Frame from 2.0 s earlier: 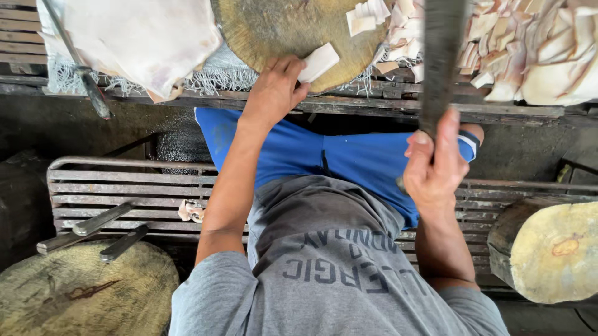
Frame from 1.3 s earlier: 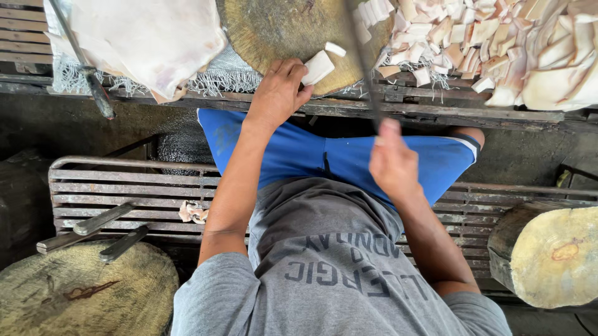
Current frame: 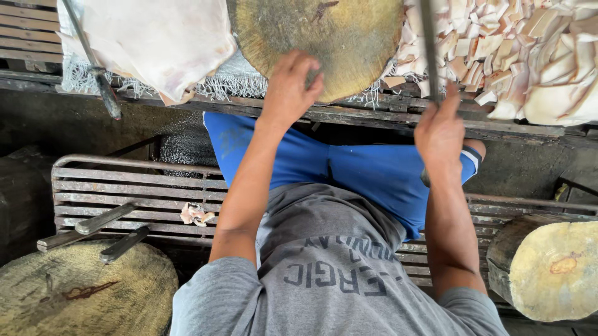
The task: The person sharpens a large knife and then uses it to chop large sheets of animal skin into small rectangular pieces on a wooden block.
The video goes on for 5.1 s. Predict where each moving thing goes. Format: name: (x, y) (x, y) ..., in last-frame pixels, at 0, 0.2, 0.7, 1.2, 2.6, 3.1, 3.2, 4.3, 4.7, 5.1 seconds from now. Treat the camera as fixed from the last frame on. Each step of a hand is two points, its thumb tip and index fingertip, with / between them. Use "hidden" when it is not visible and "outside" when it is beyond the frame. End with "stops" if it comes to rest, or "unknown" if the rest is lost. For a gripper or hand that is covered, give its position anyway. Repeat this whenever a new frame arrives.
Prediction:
large machete knife: (432, 70) (455, 68) (313, 80) (232, 82) (392, 86) (362, 84) (363, 90) (376, 90) (353, 88) (513, 134)
large pale skin sheet: (157, 42) (157, 42) (157, 42) (160, 57) (336, 45) (342, 68) (342, 75) (341, 85) (331, 90) (338, 91)
left hand: (321, 76)/(314, 65) (342, 65)/(339, 51) (214, 60)/(195, 49) (163, 72)/(124, 74) (306, 72)/(301, 71) (327, 92)/(301, 80) (333, 93)/(309, 78) (324, 109)/(317, 94) (322, 122)/(316, 109) (327, 121)/(321, 108)
right hand: (430, 108)/(449, 84) (437, 109)/(463, 83) (329, 124)/(331, 98) (265, 125)/(261, 101) (392, 148)/(407, 120) (379, 156)/(386, 127) (381, 155)/(390, 127) (392, 161)/(401, 134) (371, 153)/(377, 122) (412, 151)/(432, 146)

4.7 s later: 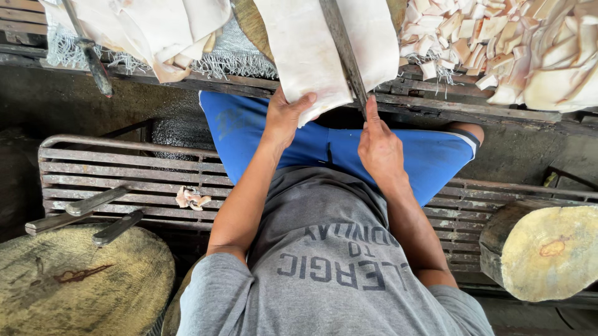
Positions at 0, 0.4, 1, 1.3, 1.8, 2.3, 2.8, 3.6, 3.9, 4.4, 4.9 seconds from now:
large machete knife: (348, 56) (526, 94) (355, 46) (442, 33) (393, 51) (397, 51) (418, 48) (404, 53) (403, 51) (422, 56) (385, 34)
large pale skin sheet: (322, 49) (329, 46) (300, 31) (308, 21) outside outside outside stops
half sheet of pale skin: hidden hidden (375, 16) (375, 16) (375, 16) (375, 16) (384, 3) outside outside outside (339, 19)
left hand: (314, 95)/(308, 82) (319, 93)/(314, 80) (284, 64)/(285, 52) (291, 77)/(291, 66) (254, 2)/outside outside (357, 16)/outside outside (273, 1)/outside (314, 20)/outside (295, 26)/(290, 14)
right hand: (367, 128)/(373, 94) (411, 121)/(434, 110) (373, 118)/(384, 81) (396, 95)/(432, 68) (387, 114)/(404, 76) (394, 124)/(409, 89) (401, 120)/(423, 88) (395, 124)/(414, 92) (398, 122)/(416, 88) (410, 118)/(431, 85) (391, 116)/(403, 84)

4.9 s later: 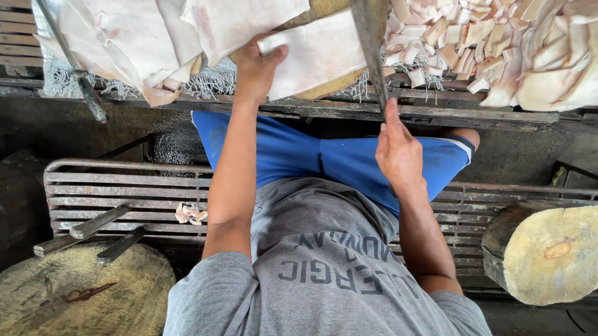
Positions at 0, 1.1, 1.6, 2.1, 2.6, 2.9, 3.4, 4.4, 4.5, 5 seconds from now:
large machete knife: (372, 54) (376, 56) (382, 62) (350, 64) (335, 68) (378, 66) (330, 64) (422, 72) (497, 96) (323, 63)
half sheet of pale skin: (318, 54) (318, 58) (316, 61) (310, 76) (308, 69) (313, 67) (307, 82) (308, 53) (308, 53) (312, 61)
left hand: (286, 51)/(281, 39) (292, 59)/(285, 47) (294, 60)/(285, 47) (297, 63)/(286, 49) (298, 69)/(278, 52) (294, 68)/(281, 51) (296, 68)/(286, 53) (281, 59)/(264, 52) (277, 59)/(262, 52) (303, 55)/(284, 36)
right hand: (384, 131)/(392, 101) (385, 128)/(396, 98) (396, 140)/(412, 111) (375, 137)/(379, 105) (366, 142)/(368, 109) (395, 144)/(412, 113) (364, 138)/(367, 105) (404, 142)/(438, 119) (400, 139)/(436, 123) (356, 131)/(354, 94)

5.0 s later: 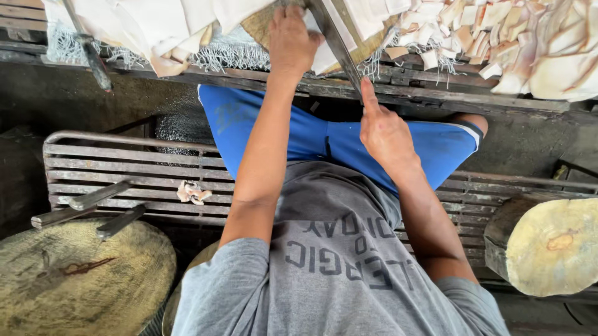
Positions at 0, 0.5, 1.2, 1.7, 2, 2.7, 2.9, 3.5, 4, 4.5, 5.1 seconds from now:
large machete knife: (338, 45) (390, 56) (418, 48) (415, 44) (415, 40) (397, 45) (397, 44) (407, 47) (399, 31) (405, 32) (416, 36)
bunch of pale skin strips: (374, 14) (361, 15) (381, 16) (383, 15) (380, 13) outside outside outside hidden hidden hidden
left hand: (315, 36)/(297, 13) (340, 28)/outside (335, 52)/outside (351, 19)/outside (352, 15)/outside outside outside (357, 60)/outside (335, 67)/(336, 28) (329, 60)/(332, 43) (333, 60)/(338, 47)
right hand: (366, 119)/(368, 79) (393, 127)/(406, 93) (402, 108)/(424, 78) (398, 106)/(419, 78) (398, 107)/(418, 77) (388, 109)/(404, 76) (386, 109)/(402, 74) (396, 116)/(416, 78) (406, 117)/(424, 82) (414, 115)/(429, 82) (423, 119)/(439, 85)

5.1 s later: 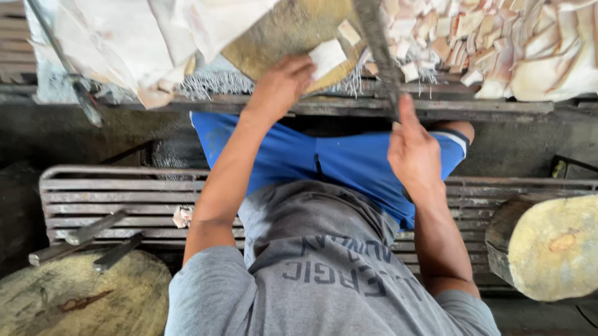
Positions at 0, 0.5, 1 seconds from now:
large machete knife: (381, 54) (364, 54) (340, 55)
right hand: (398, 130)/(407, 97) (388, 132)/(392, 98) (375, 140)/(379, 108)

